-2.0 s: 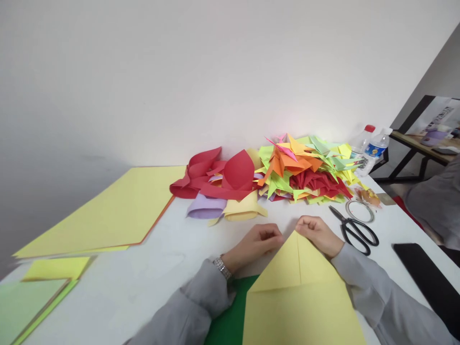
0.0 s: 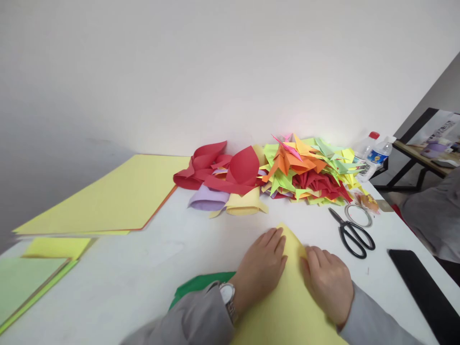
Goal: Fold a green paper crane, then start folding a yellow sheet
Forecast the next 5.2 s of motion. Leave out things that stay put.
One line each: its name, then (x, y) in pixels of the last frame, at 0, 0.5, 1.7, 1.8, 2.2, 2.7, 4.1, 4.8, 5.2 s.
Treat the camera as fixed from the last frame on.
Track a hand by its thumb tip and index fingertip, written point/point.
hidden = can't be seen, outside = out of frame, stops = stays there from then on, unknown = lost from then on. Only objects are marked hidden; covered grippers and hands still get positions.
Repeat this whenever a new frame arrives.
left hand: (285, 255)/(288, 239) (285, 255)/(286, 232) (287, 260)/(295, 237) (287, 261)/(295, 237) (287, 260)/(292, 236) (287, 260)/(291, 234) (293, 259)/(288, 232) (293, 259)/(289, 231) (297, 267)/(297, 235)
right hand: (309, 257)/(304, 253) (290, 286)/(290, 245) (287, 272)/(289, 244) (286, 274)/(292, 245) (289, 282)/(306, 254) (293, 287)/(313, 261) stops

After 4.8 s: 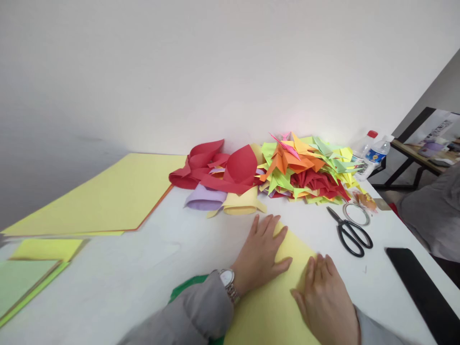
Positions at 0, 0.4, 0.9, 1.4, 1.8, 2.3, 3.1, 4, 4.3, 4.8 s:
left hand: (291, 259)/(287, 231) (295, 266)/(295, 235) (292, 275)/(298, 242) (284, 250)/(288, 240) (285, 250)/(287, 233) (283, 251)/(284, 238) (276, 244)/(286, 230) stops
right hand: (292, 287)/(310, 261) (292, 288)/(309, 260) (292, 288)/(310, 259) (303, 263)/(312, 269) (309, 255)/(319, 256) (313, 264)/(303, 266) (294, 282)/(281, 249) (288, 307)/(279, 250) (289, 306)/(280, 250) (285, 309)/(280, 250)

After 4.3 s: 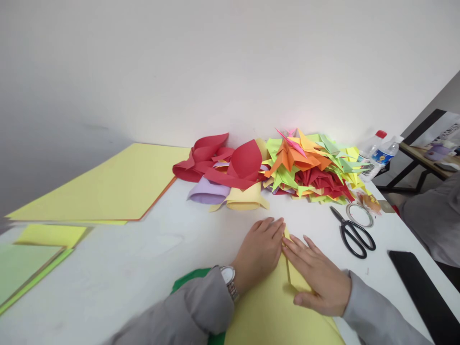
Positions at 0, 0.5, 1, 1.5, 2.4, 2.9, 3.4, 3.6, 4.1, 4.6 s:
left hand: (280, 240)/(287, 226) (280, 241)/(288, 226) (278, 243)/(286, 228) (278, 242)/(286, 228) (281, 240)/(288, 229) (286, 244)/(287, 229) (285, 243)/(287, 228) (284, 244)/(286, 228) (285, 266)/(285, 231) (290, 273)/(286, 230)

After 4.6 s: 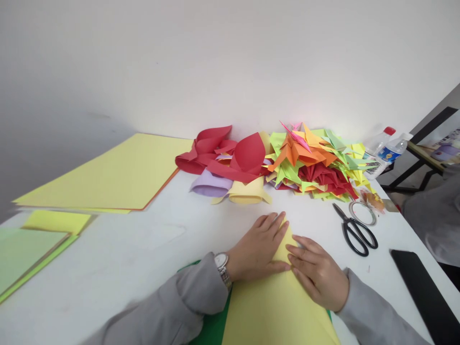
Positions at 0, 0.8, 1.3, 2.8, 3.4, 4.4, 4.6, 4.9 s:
left hand: (291, 268)/(288, 226) (291, 268)/(287, 225) (291, 269)/(288, 227) (288, 260)/(288, 225) (286, 259)/(287, 225) (290, 276)/(287, 225) stops

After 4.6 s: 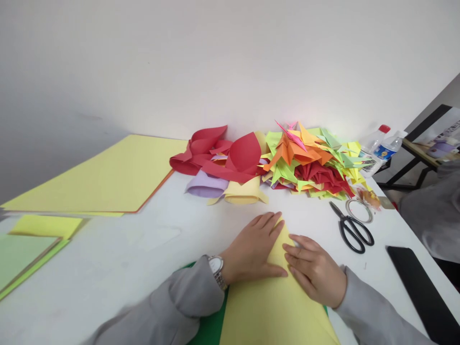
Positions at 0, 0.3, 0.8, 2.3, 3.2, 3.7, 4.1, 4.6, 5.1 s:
large yellow paper sheet with pointed tip: (274, 300) (274, 300) (273, 300) (275, 306) (265, 302) (264, 304) stops
left hand: (287, 277)/(284, 226) (289, 277)/(285, 226) (288, 275)/(285, 226) (290, 275)/(285, 224) (280, 256)/(281, 211) unknown
right hand: (292, 268)/(281, 260) (292, 268)/(281, 261) (284, 262)/(280, 240) (328, 310)/(317, 311) (319, 302)/(306, 298) (328, 323)/(321, 324) (333, 336)/(329, 338) (326, 313)/(322, 319) (298, 305)/(290, 251)

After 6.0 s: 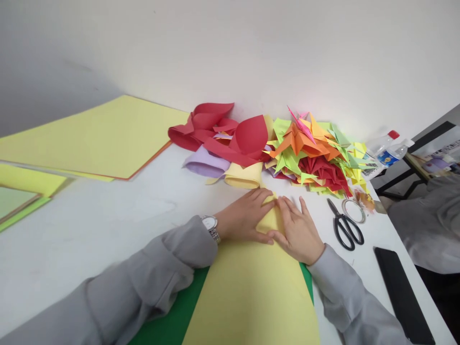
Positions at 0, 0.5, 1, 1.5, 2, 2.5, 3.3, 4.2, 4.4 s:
left hand: (274, 244)/(277, 205) (274, 245)/(273, 214) (274, 245)/(274, 213) (274, 244)/(272, 215) (273, 244)/(275, 209) (272, 246)/(273, 210) (272, 245)/(274, 209) (272, 246)/(275, 209) (273, 246)/(279, 207)
right hand: (263, 232)/(276, 199) (265, 222)/(277, 192) (267, 210)/(274, 189) (266, 217)/(273, 196) (266, 229)/(272, 205) (278, 250)/(279, 222) (299, 275)/(289, 256) (284, 226)/(288, 232) (285, 225)/(288, 230)

